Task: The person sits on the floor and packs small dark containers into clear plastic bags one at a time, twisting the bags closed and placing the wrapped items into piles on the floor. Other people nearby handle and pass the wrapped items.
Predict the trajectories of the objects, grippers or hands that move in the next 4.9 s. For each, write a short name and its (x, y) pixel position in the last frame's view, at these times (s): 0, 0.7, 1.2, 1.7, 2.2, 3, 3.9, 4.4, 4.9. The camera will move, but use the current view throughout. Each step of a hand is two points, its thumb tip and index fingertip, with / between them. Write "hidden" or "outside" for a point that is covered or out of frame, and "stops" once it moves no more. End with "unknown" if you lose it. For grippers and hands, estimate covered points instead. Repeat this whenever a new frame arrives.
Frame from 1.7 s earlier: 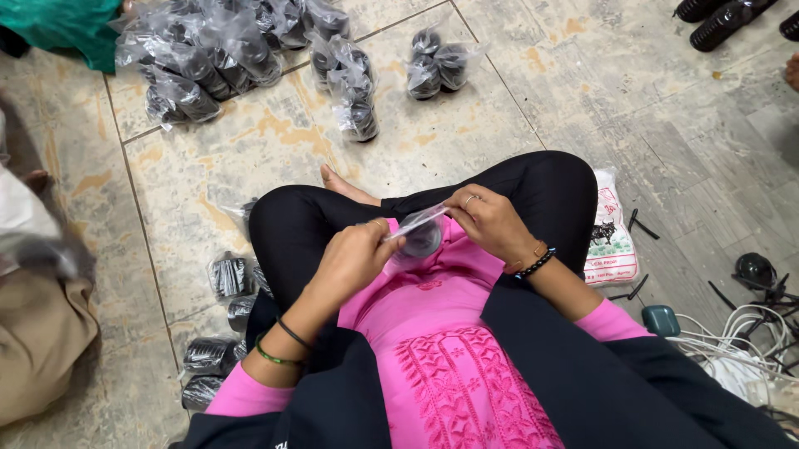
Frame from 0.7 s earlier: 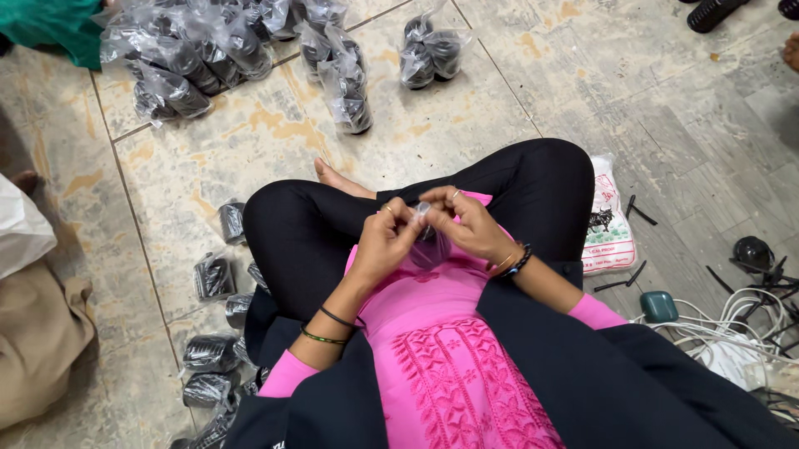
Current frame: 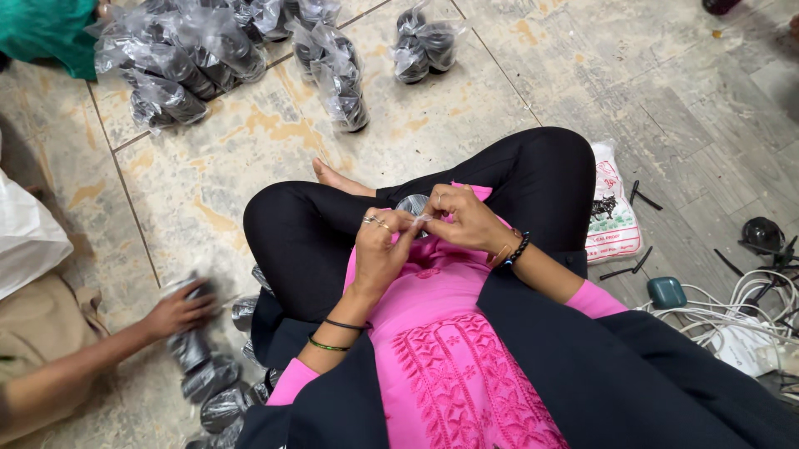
dark ribbed container in clear bag: (415, 212) (426, 247) (409, 205) (409, 199) (412, 197) (411, 206) (406, 207) (397, 192) (173, 245)
left hand: (417, 224)/(412, 230) (416, 219)/(408, 224) (402, 208)/(392, 211) (400, 206)/(392, 206) (405, 193)/(410, 194) (414, 211)/(412, 207) (408, 212)/(409, 212) (391, 203)/(387, 206) (155, 258)/(138, 259)
right hand: (426, 223)/(429, 219) (428, 221)/(429, 220) (420, 217)/(418, 196) (426, 199)/(432, 197) (416, 216)/(422, 207) (422, 212)/(424, 206) (418, 213)/(420, 206) (406, 193)/(412, 190) (383, 156)/(393, 132)

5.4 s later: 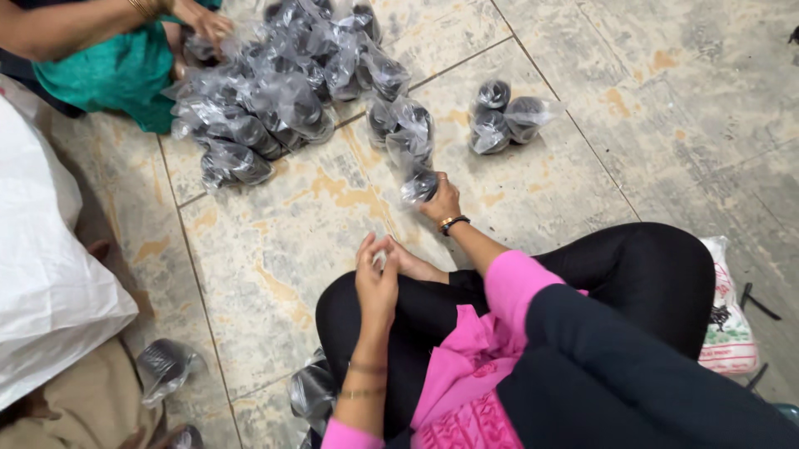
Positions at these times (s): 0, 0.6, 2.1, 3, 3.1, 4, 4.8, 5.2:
dark ribbed container in clear bag: (421, 187) (490, 255) (495, 325) (485, 319) (487, 320) (507, 357) (501, 335) (512, 404)
left hand: (393, 256)/(385, 243) (441, 232)/(453, 234) (444, 260)/(452, 267) (433, 256)/(454, 248) (432, 255)/(454, 247) (470, 277)/(449, 246) (429, 258)/(422, 274) (476, 296)/(466, 296)
right hand: (402, 197)/(430, 163) (467, 270)/(492, 215) (487, 321)/(464, 275) (482, 303)/(463, 250) (478, 301)/(463, 256) (503, 295)/(502, 243) (469, 308)/(502, 262) (492, 336)/(481, 285)

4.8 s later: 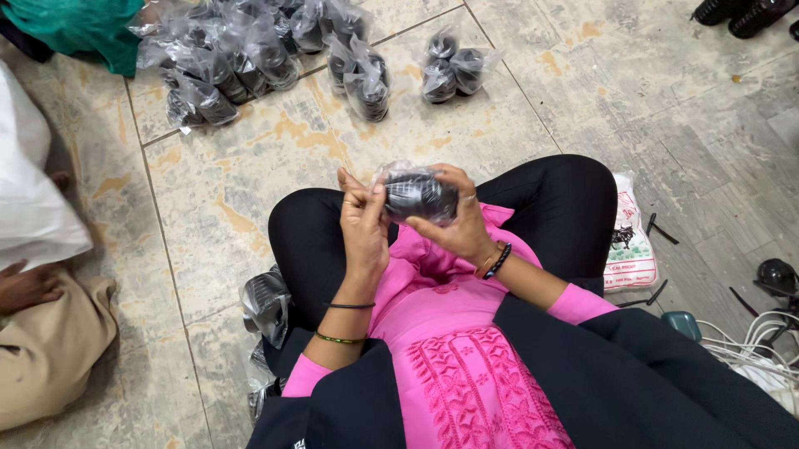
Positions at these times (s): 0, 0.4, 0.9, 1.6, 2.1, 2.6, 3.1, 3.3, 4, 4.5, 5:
dark ribbed container in clear bag: (418, 197) (421, 252) (420, 231) (424, 233) (431, 230) (436, 230) (440, 221) (437, 206) (436, 223) (435, 224) (467, 260)
left hand: (379, 188)/(373, 202) (418, 217)/(410, 217) (399, 249)/(397, 242) (426, 255)/(408, 221) (427, 235)/(411, 228) (420, 224)/(414, 227) (424, 209)/(421, 204) (418, 197)/(414, 195) (415, 214)/(423, 204) (418, 193)/(414, 209) (449, 239)/(435, 242)
right hand: (411, 225)/(438, 177) (430, 246)/(421, 203) (442, 260)/(445, 253) (447, 240)/(452, 234) (454, 242)/(453, 233) (450, 253)/(452, 246) (449, 250)/(448, 244) (470, 235)/(471, 233) (474, 222)/(478, 214) (469, 226)/(469, 221) (453, 227)/(452, 221)

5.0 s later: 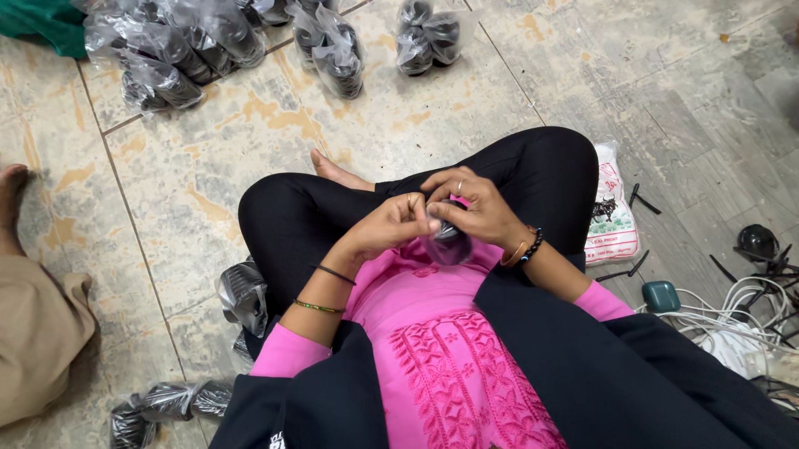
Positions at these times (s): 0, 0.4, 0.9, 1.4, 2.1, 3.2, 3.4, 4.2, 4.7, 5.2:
dark ribbed container in clear bag: (448, 241) (425, 184) (429, 244) (415, 244) (414, 234) (421, 238) (418, 225) (404, 201) stops
left hand: (429, 220)/(416, 223) (417, 201)/(400, 208) (431, 227)/(415, 227) (414, 222)/(400, 224) (401, 209)/(392, 214) (410, 215)/(399, 218) (406, 212)/(395, 218) (389, 194)/(385, 205) (417, 208)/(406, 213) (403, 207)/(394, 201)
right hand: (432, 208)/(431, 201) (433, 220)/(429, 210) (433, 207)/(438, 205) (415, 242)/(407, 217) (410, 213)/(414, 210) (417, 214)/(418, 215) (415, 214)/(419, 207) (423, 203)/(428, 203) (423, 202)/(422, 201) (410, 209)/(410, 205)

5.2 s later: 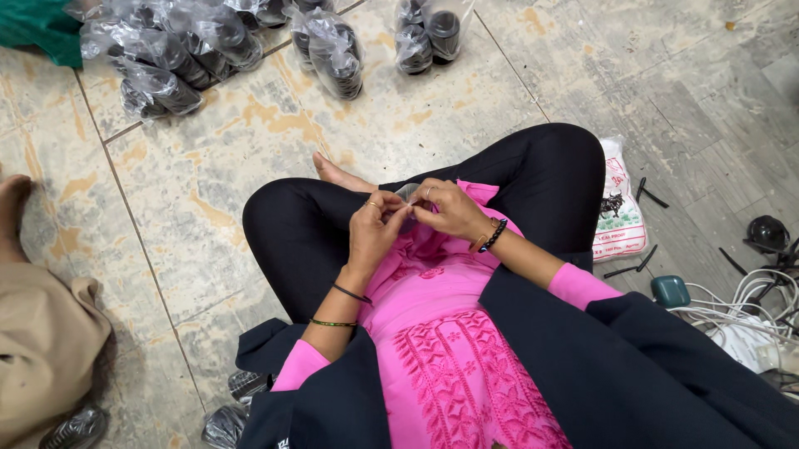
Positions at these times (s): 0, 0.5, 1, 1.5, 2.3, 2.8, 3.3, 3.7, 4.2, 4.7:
dark ribbed container in clear bag: (409, 205) (404, 208) (405, 207) (411, 230) (408, 213) (354, 208) (268, 243) (200, 272) (115, 307) (115, 307)
dark ribbed container in clear bag: (443, 35) (443, 35) (443, 35) (443, 35) (443, 35) (443, 35) (447, 48) (450, 82) (441, 134) (433, 144)
left hand: (407, 207)/(397, 201) (399, 201)/(389, 191) (399, 202)/(392, 193) (404, 209)/(407, 200) (397, 200)/(390, 193) (316, 208)/(310, 199) (197, 281)/(176, 276) (364, 176)/(359, 165) (425, 125)/(429, 134) (407, 128)/(403, 130)
right hand: (414, 210)/(414, 205) (411, 208)/(409, 199) (411, 210)/(411, 203) (417, 205)/(413, 202) (406, 208)/(409, 200) (413, 192)/(421, 188) (449, 71)/(467, 27) (443, 102)/(448, 58) (426, 132)/(442, 119) (454, 136)/(444, 119)

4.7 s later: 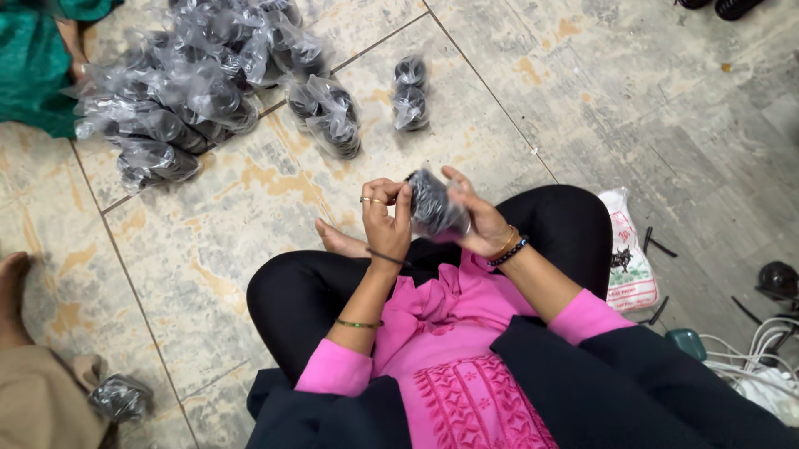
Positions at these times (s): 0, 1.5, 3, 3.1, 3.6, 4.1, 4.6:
dark ribbed container in clear bag: (436, 207) (446, 345) (424, 305) (419, 301) (423, 308) (421, 312) (420, 294)
left hand: (408, 189)/(404, 190) (393, 280)/(394, 278) (391, 295)/(386, 292) (381, 288)/(379, 280) (394, 272)/(375, 289) (395, 245)/(398, 254) (430, 278)/(417, 282)
right hand: (456, 193)/(444, 171) (459, 330)/(417, 274) (452, 295)/(462, 287) (460, 280)/(464, 276) (452, 273)/(456, 263) (436, 310)/(438, 307) (434, 274)/(436, 268)

